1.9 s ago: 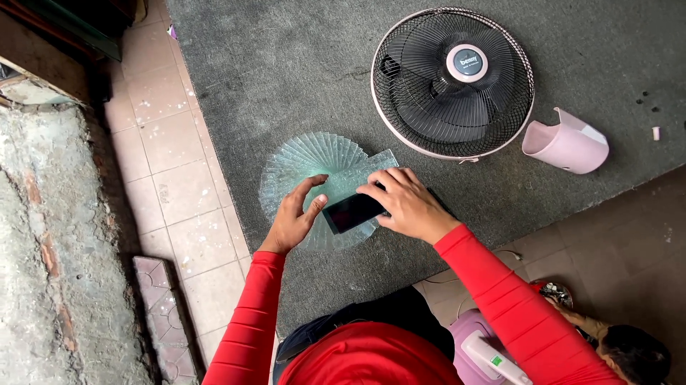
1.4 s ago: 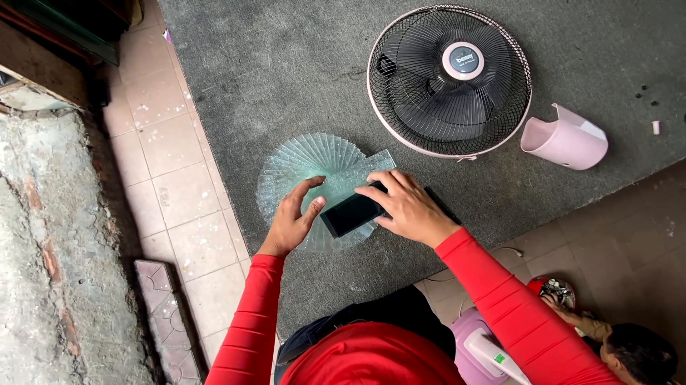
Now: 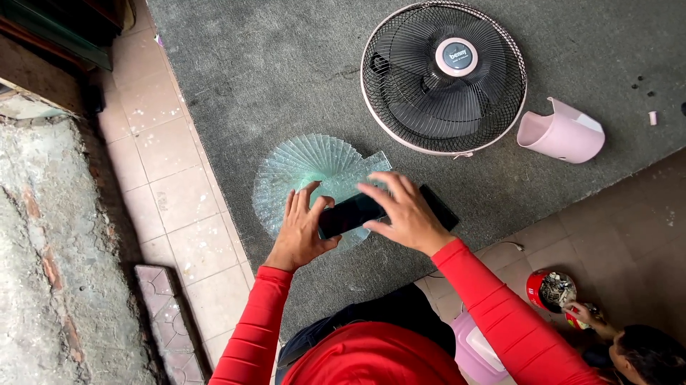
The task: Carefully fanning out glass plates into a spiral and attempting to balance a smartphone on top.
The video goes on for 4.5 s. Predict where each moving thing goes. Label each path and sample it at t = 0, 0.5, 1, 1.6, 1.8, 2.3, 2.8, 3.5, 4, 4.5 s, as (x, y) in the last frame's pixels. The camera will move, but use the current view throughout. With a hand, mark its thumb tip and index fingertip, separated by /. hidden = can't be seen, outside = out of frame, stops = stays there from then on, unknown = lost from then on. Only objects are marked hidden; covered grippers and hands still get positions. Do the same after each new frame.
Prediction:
dark phone-like rectangular plate: (438, 207) (434, 207) (435, 177) (342, 197) (342, 200) (342, 205) (338, 197) (338, 188) stops
left hand: (340, 241)/(332, 206) (344, 238)/(328, 208) (348, 236)/(327, 202) (346, 236)/(314, 180) (346, 235)/(315, 179) (344, 237)/(318, 181) (344, 236)/(311, 178) (345, 237)/(312, 179) (345, 232)/(308, 180) (343, 227)/(306, 181)
right hand: (365, 221)/(359, 186) (433, 226)/(448, 202) (426, 204)/(440, 182) (364, 214)/(353, 180) (362, 213)/(348, 180) (362, 220)/(348, 190) (359, 204)/(344, 178) (365, 210)/(365, 166) (376, 224)/(377, 201) (369, 221)/(373, 199)

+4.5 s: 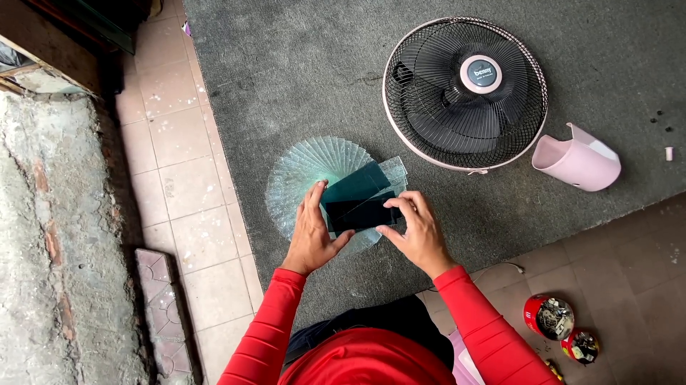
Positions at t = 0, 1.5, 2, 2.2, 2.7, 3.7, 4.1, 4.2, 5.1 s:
dark phone-like rectangular plate: (360, 215) (359, 223) (350, 219) (354, 221) (349, 230) (359, 216) (350, 228) stops
dark phone-like rectangular plate: (355, 189) (353, 191) (351, 191) (352, 191) (353, 191) (366, 176) (358, 185) stops
left hand: (354, 232)/(323, 183) (350, 244)/(317, 182) (337, 237)/(311, 178) (336, 238)/(313, 177) (340, 249)/(322, 182) (350, 236)/(334, 168) (341, 246)/(334, 178) (339, 249)/(341, 184) (355, 254)/(344, 206)
right hand: (380, 228)/(387, 207) (374, 236)/(380, 209) (365, 237)/(377, 211) (368, 242)/(377, 216) (359, 249)/(369, 223) (405, 186)/(411, 173) (400, 197)/(402, 185) (398, 199)/(401, 187) (368, 226)/(412, 187)

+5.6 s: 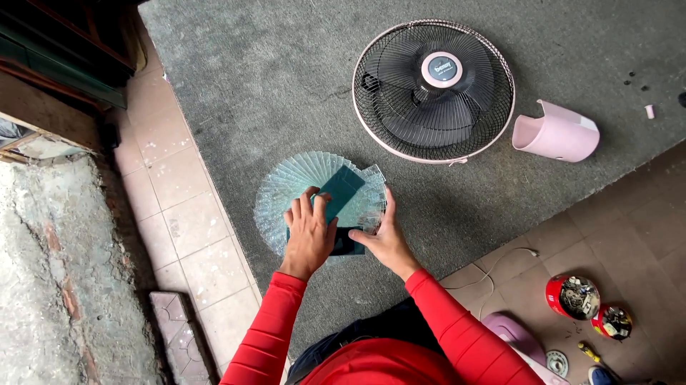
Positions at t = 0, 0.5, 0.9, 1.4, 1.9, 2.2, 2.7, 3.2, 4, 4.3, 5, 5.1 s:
dark phone-like rectangular plate: (341, 242) (335, 245) (333, 245) (333, 245) (314, 251) (313, 252) (313, 251) (313, 252) (308, 255) (313, 252) (330, 233) (331, 232)
dark phone-like rectangular plate: (337, 194) (317, 241) (320, 244) (319, 244) (297, 247) (294, 246) (275, 243) (288, 247) (301, 251) (303, 254) (323, 234) (322, 234)
left hand: (336, 224)/(327, 203) (307, 268)/(303, 243) (310, 265)/(318, 241) (314, 264)/(320, 242) (292, 265)/(306, 236) (293, 264)/(305, 236) (293, 264)/(306, 239) (317, 269)/(316, 246) (327, 277)/(337, 255) (330, 267)/(337, 252) (349, 250)/(354, 231) (345, 252)/(352, 233)
right hand: (349, 232)/(389, 190) (352, 233)/(391, 189) (352, 234)/(389, 192) (364, 221)/(389, 189) (369, 224)/(391, 193) (375, 222)/(387, 198) (370, 221)/(374, 204) (368, 223)/(369, 210) (369, 226)/(370, 214) (368, 227)/(367, 213) (368, 242)/(370, 238) (367, 244)/(368, 237)

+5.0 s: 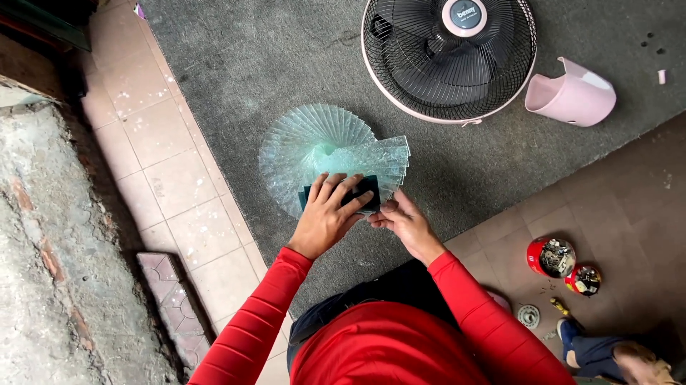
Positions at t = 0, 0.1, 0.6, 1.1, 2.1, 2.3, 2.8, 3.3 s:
left hand: (362, 213)/(370, 194) (359, 216)/(368, 197) (343, 224)/(347, 205) (334, 223)/(339, 201) (329, 210)/(342, 192) (332, 213)/(339, 193) (346, 219)/(351, 195) (336, 208)/(342, 188)
right hand: (381, 206)/(384, 202) (380, 207)/(381, 200) (373, 215)/(374, 193) (373, 216)/(373, 196) (375, 215)/(376, 193) (373, 216)/(375, 194) (373, 216)/(373, 198) (373, 215)/(371, 204)

